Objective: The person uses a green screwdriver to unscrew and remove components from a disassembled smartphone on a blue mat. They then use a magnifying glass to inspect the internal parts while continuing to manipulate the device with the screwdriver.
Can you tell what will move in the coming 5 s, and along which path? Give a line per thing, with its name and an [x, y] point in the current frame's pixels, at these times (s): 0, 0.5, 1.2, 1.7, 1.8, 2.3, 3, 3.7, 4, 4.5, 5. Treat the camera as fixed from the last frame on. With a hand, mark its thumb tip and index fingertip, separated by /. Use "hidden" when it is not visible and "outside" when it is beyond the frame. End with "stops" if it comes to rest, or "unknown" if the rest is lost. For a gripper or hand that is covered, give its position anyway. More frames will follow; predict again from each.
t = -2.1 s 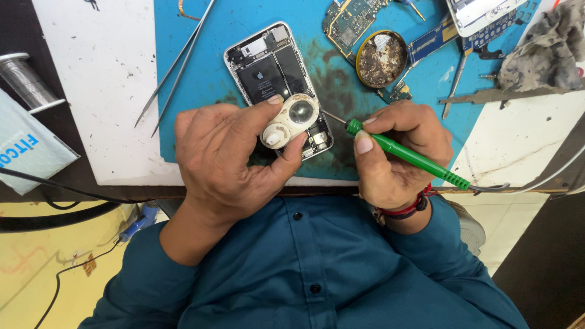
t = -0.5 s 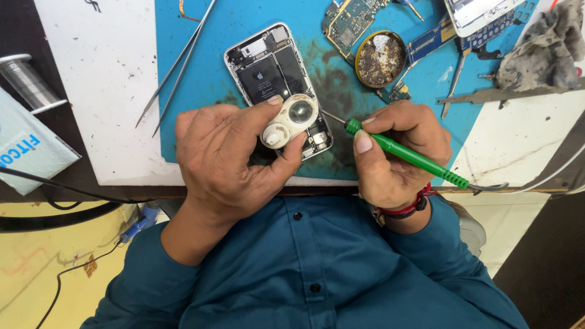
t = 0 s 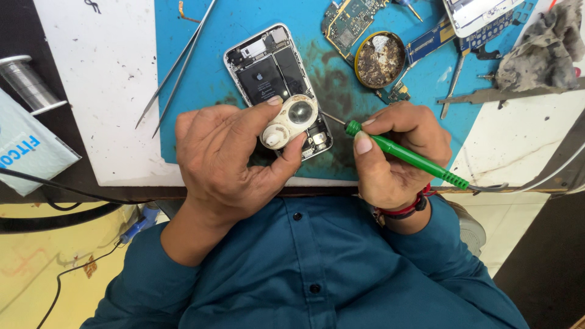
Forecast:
green-handled soldering iron (screwdriver-like tool): [402, 153] [402, 152] [347, 210] [368, 205] [372, 206] [352, 210] [370, 136] [377, 136] [361, 159] [384, 172] [473, 190]
white magnifying loupe: [290, 122] [290, 122] [192, 188] [173, 132] [173, 132] [173, 127] [173, 127] [184, 122] [188, 120] [211, 142] [284, 157]
opened white smartphone: [278, 92] [278, 92] [278, 92] [277, 113] [279, 124] [301, 97] [305, 106] [302, 109] [304, 105] [309, 113] [317, 115]
left hand: [301, 135]/[276, 103] [301, 133]/[276, 103] [213, 200]/[175, 187] [222, 179]/[175, 123] [253, 191]/[238, 116] [311, 177]/[265, 125] [307, 201]/[286, 171] [203, 136]/[157, 102] [210, 138]/[178, 106] [226, 149]/[189, 121] [293, 167]/[265, 129]
right hand: [364, 133]/[376, 126] [366, 133]/[376, 127] [301, 192]/[305, 169] [308, 218]/[355, 168] [322, 218]/[358, 167] [326, 200]/[338, 182] [304, 129]/[363, 70] [302, 148]/[365, 87] [298, 175]/[351, 119] [330, 166]/[377, 127] [455, 174]/[454, 147]

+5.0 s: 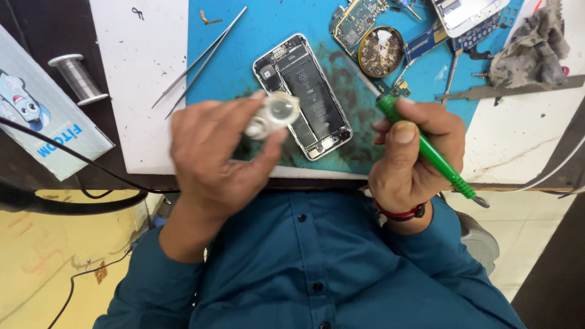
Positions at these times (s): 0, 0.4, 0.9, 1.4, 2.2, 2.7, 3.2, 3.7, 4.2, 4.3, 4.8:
green-handled soldering iron (screwdriver-like tool): [422, 145] [410, 161] [401, 163] [395, 161] [389, 162] [395, 170] [390, 169] stops
white magnifying loupe: [272, 115] [292, 120] stops
left hand: [282, 132]/[259, 97] [299, 133]/[284, 103] stops
right hand: [406, 131]/[408, 114] [390, 139]/[383, 137] [372, 138]/[371, 137] [364, 138]/[367, 135] [360, 137]/[363, 136] [364, 149]/[365, 144] [360, 149]/[366, 142] [358, 147]/[364, 140] [358, 146]/[366, 138] [359, 146]/[367, 138] [361, 142]/[365, 139]

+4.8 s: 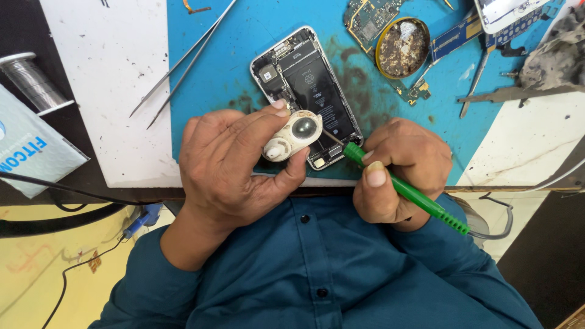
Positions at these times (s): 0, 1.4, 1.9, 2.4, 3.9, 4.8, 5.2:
green-handled soldering iron (screwdriver-like tool): [403, 187] [403, 185] [405, 183] [401, 187] [404, 185] [404, 185] [419, 188]
right hand: [373, 157]/[376, 153] [374, 158]/[379, 150] [372, 149]/[382, 147] [375, 149]/[381, 149] [375, 151]/[380, 148] [377, 147]/[379, 146] [392, 155]/[392, 153]

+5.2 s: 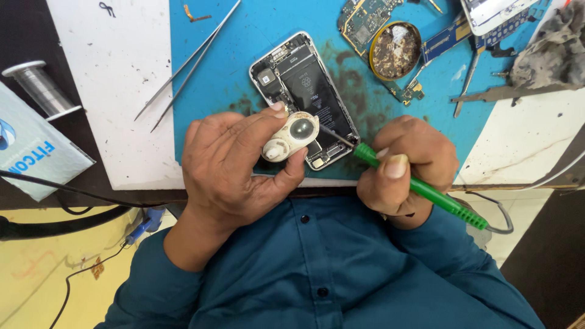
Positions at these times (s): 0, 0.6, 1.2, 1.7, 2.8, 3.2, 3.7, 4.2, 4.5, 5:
green-handled soldering iron (screwdriver-like tool): [416, 185] [445, 205] [464, 213] [438, 142] [445, 132] [499, 117] [489, 148] [455, 139] [452, 136] [453, 134]
left hand: [302, 144]/[281, 115] [292, 153]/[275, 126] [293, 153]/[277, 127] [290, 152]/[275, 126] [293, 152]/[277, 124] [293, 150]/[276, 121] stops
right hand: [389, 153]/[389, 152] [421, 175]/[433, 164] [442, 182]/[450, 176] [420, 106]/[431, 105] [438, 104]/[448, 102] [538, 126]/[509, 121] [485, 118]/[479, 114] [439, 107]/[443, 105] [436, 106]/[440, 104] [435, 106]/[440, 102]

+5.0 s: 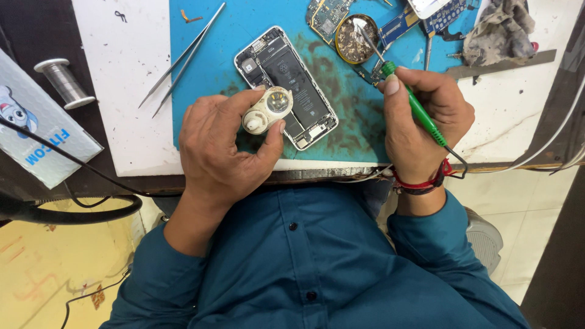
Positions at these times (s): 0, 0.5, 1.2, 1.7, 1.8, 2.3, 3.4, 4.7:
green-handled soldering iron (screwdriver-like tool): [412, 102] [410, 103] [380, 118] [384, 119] [385, 122] [397, 110] [442, 116] [404, 115]
right hand: [393, 80]/[398, 78] [393, 80]/[398, 79] [371, 113]/[359, 106] [375, 111]/[368, 103] [375, 109]/[370, 102] [381, 91]/[389, 91] [471, 121]/[451, 128] [371, 103]/[379, 92]

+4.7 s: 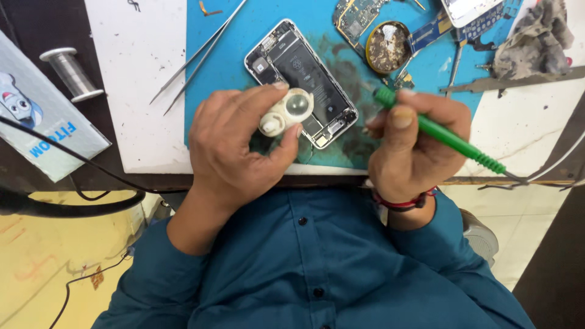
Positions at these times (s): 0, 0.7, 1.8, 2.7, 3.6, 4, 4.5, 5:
green-handled soldering iron (screwdriver-like tool): [435, 131] [408, 145] [400, 145] stops
left hand: [293, 126]/[281, 93] [301, 119]/[289, 83] stops
right hand: [400, 115]/[409, 103] [370, 127]/[374, 119] [360, 126]/[367, 118] stops

